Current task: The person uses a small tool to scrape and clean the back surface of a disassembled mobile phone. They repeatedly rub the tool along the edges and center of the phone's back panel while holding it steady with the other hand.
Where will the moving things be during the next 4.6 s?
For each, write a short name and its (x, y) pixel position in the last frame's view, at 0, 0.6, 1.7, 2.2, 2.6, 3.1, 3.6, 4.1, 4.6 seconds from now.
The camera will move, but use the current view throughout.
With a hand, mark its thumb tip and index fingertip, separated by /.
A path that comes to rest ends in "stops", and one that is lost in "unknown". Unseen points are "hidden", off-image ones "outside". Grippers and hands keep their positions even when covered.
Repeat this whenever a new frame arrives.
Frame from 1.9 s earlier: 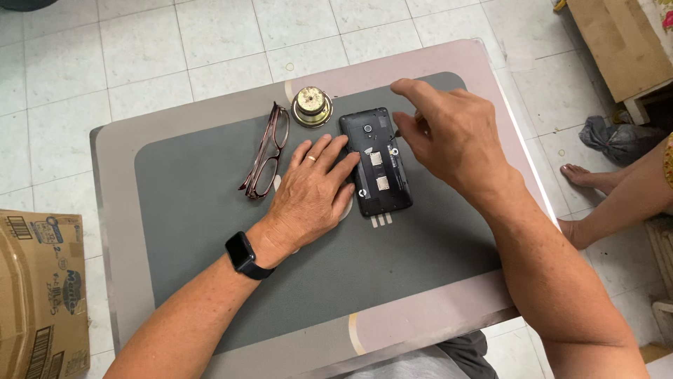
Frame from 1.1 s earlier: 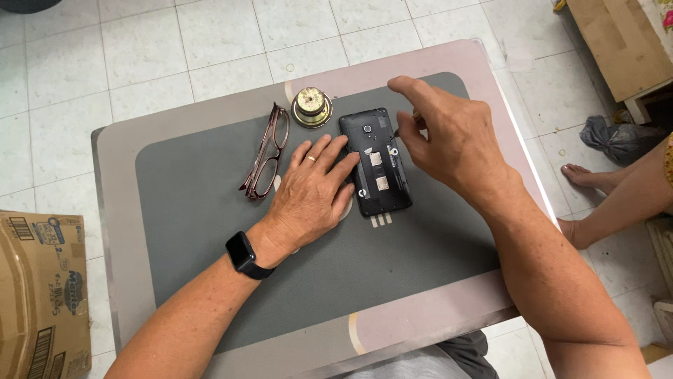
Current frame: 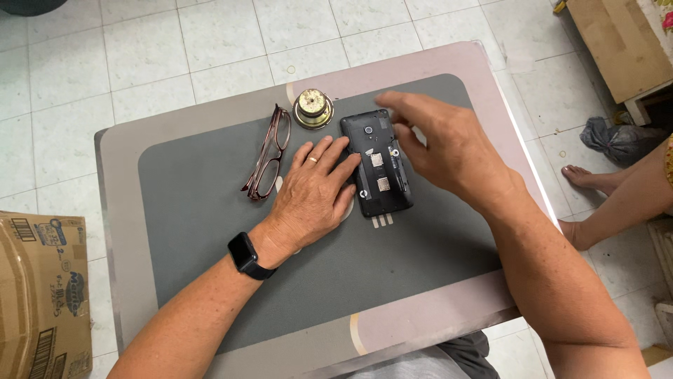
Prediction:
left hand: (352, 186)/(357, 158) (352, 186)/(357, 157) (352, 186)/(357, 157) (353, 186)/(358, 157) (351, 186)/(358, 157) (343, 178)/(339, 152) (344, 179)/(344, 154) stops

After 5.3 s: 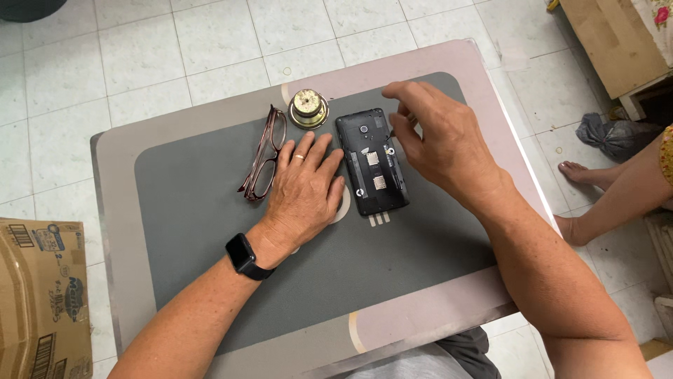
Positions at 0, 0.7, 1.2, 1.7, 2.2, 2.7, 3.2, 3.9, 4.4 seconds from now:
black mobile phone: (372, 162) (372, 162) (372, 162) (372, 162) (372, 162) (377, 162) (382, 163) (393, 182) (398, 180)
small screwdriver: hidden hidden (395, 131) (410, 123) (410, 125) (413, 124) hidden hidden (432, 139)
left hand: (341, 178)/(340, 153) (341, 178)/(340, 153) (341, 179)/(340, 153) (339, 178)/(342, 150) (342, 180)/(347, 150) (346, 188)/(356, 161) (351, 158)/(355, 125) (389, 238)/(373, 162) (398, 246)/(365, 161)
right hand: (400, 115)/(389, 96) (406, 120)/(381, 105) (408, 127)/(378, 99) (397, 117)/(387, 92) (389, 121)/(387, 93) (396, 116)/(390, 92) (409, 118)/(394, 83) (420, 128)/(395, 102) (419, 124)/(417, 98)

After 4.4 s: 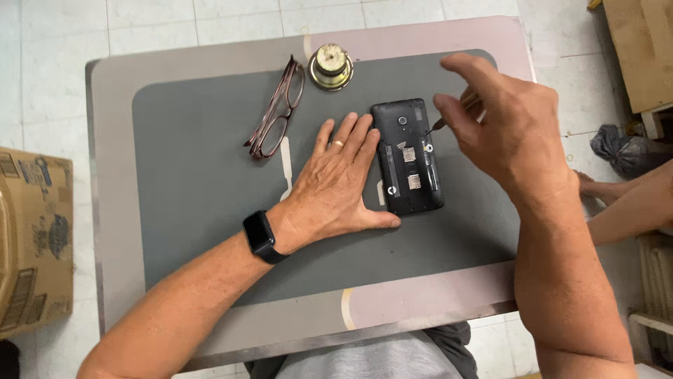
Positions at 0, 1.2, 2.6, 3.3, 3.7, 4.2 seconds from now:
right hand: (441, 97)/(445, 67) (466, 103)/(435, 81) (453, 114)/(427, 89) (456, 117)/(433, 85) (439, 115)/(430, 86) (439, 114)/(442, 94)

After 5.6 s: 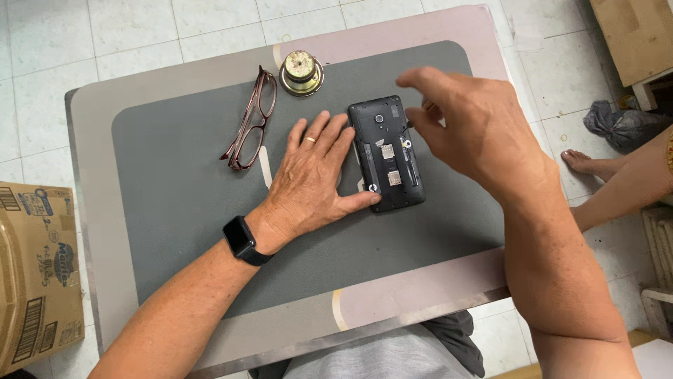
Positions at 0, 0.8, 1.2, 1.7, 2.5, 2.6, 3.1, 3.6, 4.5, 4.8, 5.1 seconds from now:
small screwdriver: (428, 109) (425, 114) (422, 114) (426, 111) (372, 146) (372, 146) (369, 146) (367, 147) (395, 151) (362, 151) (365, 150)
right hand: (414, 112)/(404, 84) (420, 106)/(405, 85) (418, 110)/(405, 83) (415, 106)/(413, 87) (379, 130)/(368, 118) (379, 129)/(368, 119) (374, 132)/(348, 132) (379, 141)/(338, 114) (362, 137)/(357, 119) (374, 146)/(337, 130) (382, 148)/(340, 130)

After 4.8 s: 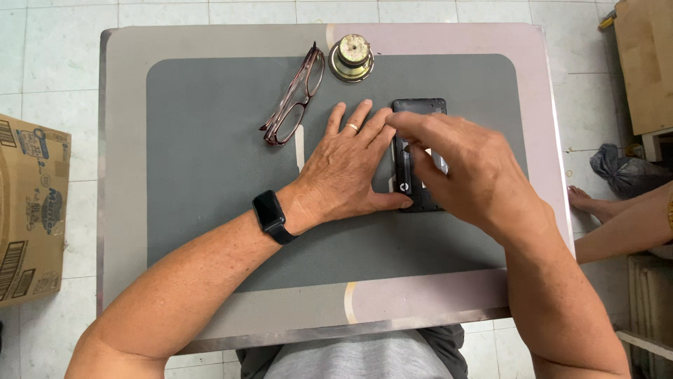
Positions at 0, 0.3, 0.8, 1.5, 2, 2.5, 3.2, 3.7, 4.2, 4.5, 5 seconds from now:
small screwdriver: (412, 147) (415, 147) (433, 140) (423, 143) (437, 140) (438, 140) hidden hidden (418, 145) (422, 144) (425, 142)
right hand: (424, 144)/(393, 121) (431, 148)/(395, 122) (421, 139)/(407, 114) (433, 142)/(403, 112) (421, 137)/(413, 113) (415, 135)/(420, 105) (428, 137)/(401, 117) (424, 135)/(397, 118) (431, 148)/(393, 121) (429, 146)/(399, 119) (417, 144)/(402, 114)

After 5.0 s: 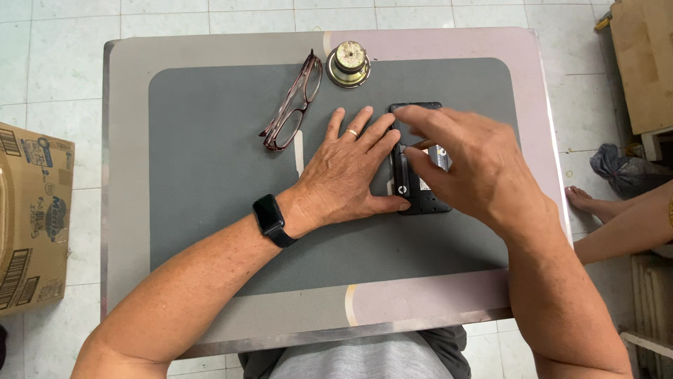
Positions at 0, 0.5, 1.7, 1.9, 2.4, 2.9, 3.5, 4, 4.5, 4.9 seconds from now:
right hand: (413, 148)/(398, 118) (413, 149)/(389, 122) (427, 144)/(398, 124) (421, 137)/(403, 117) (411, 137)/(403, 112) (431, 140)/(406, 117) (422, 139)/(403, 115) (408, 136)/(407, 115) (431, 155)/(389, 122) (419, 148)/(391, 130)

